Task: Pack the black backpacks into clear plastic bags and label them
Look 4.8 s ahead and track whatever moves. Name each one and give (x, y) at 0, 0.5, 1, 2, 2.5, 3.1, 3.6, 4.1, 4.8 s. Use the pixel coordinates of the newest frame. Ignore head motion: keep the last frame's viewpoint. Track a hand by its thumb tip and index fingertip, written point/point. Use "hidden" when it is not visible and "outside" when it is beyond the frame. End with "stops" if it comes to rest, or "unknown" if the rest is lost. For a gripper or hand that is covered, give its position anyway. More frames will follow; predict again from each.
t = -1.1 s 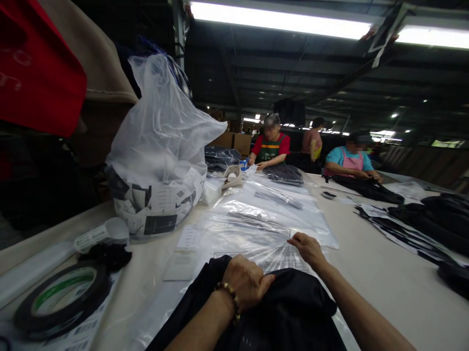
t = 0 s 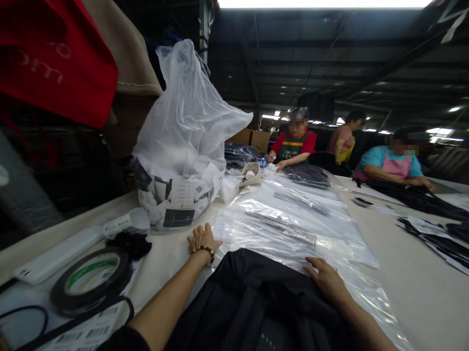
black backpack: (262, 312) (262, 312) (262, 312) (262, 312) (262, 312) (262, 312) (262, 312) (262, 312) (277, 329)
white label sheets: hidden (219, 243) (211, 237) (217, 219) (193, 238) (199, 236) (204, 229) (206, 218) (204, 224)
left hand: (217, 239)/(208, 231) (226, 247)/(218, 241) (207, 228)/(205, 231) (216, 222)/(219, 223) (191, 233)/(189, 234) (196, 228)/(192, 231) (199, 249)/(200, 238) (195, 225)/(197, 229) (275, 256)/(259, 265)
right hand: (307, 266)/(303, 260) (306, 271)/(300, 273) (305, 270)/(300, 270) (305, 270)/(300, 271) (305, 270)/(300, 271) (307, 268)/(301, 265) (306, 267)/(300, 266) (306, 268)/(301, 265) (300, 281)/(298, 262)

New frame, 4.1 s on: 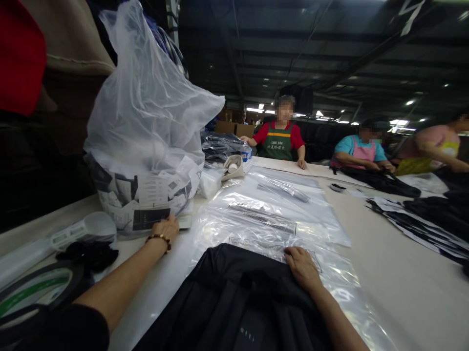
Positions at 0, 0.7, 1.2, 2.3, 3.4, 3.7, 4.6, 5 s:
black backpack: (242, 304) (254, 323) (262, 332) (246, 333) (257, 312) (247, 313) stops
clear plastic bag: (258, 237) (258, 237) (258, 237) (259, 254) (264, 236) (268, 233) (261, 225) (259, 225)
left hand: (172, 226)/(176, 229) (256, 248)/(242, 259) (286, 267)/(269, 266) outside/(277, 350) (278, 261)/(261, 245) (258, 230)/(259, 233) (240, 202)/(236, 209) (239, 201)/(231, 211)
right hand: (288, 255)/(284, 253) (282, 269)/(280, 251) (284, 266)/(287, 270) (273, 259)/(269, 243) (288, 214)/(285, 224) (287, 210)/(284, 217) (270, 248)/(283, 225) (265, 248)/(287, 223)

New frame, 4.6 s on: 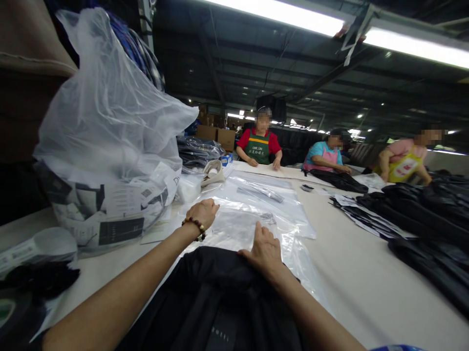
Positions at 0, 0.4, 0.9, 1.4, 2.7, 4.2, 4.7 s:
clear plastic bag: (238, 226) (236, 227) (237, 227) (245, 235) (257, 251) (263, 227) (289, 275)
left hand: (217, 206)/(214, 213) (216, 205)/(209, 215) (205, 221)/(212, 207) (204, 225)/(208, 226) (239, 247)/(230, 255) (193, 164)/(183, 180) (162, 196)/(156, 183)
right hand: (246, 247)/(258, 224) (242, 247)/(261, 222) (269, 226)/(261, 212) (299, 231)/(291, 229) (284, 260)/(292, 265) (408, 210)/(388, 217) outside/(468, 242)

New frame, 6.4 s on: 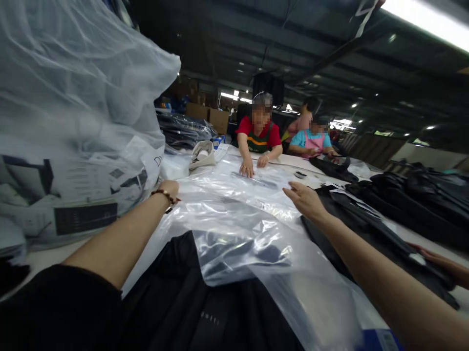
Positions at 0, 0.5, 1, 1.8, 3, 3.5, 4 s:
clear plastic bag: (238, 229) (238, 258) (241, 274) (217, 267) (220, 248) (228, 220) (231, 208)
right hand: (284, 192)/(285, 185) outside/(258, 276) (326, 341)/(290, 299) (268, 318)/(280, 332) (342, 286)/(324, 283) (329, 254)/(327, 250) unknown

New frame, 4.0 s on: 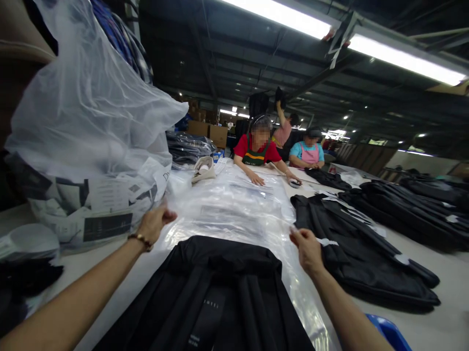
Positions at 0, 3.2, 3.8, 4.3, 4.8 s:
black backpack: (214, 300) (213, 350) outside stops
clear plastic bag: (229, 214) (226, 265) (219, 286) (218, 289) (214, 310)
left hand: (166, 193)/(167, 207) (240, 283)/(236, 256) outside (107, 327)/outside outside

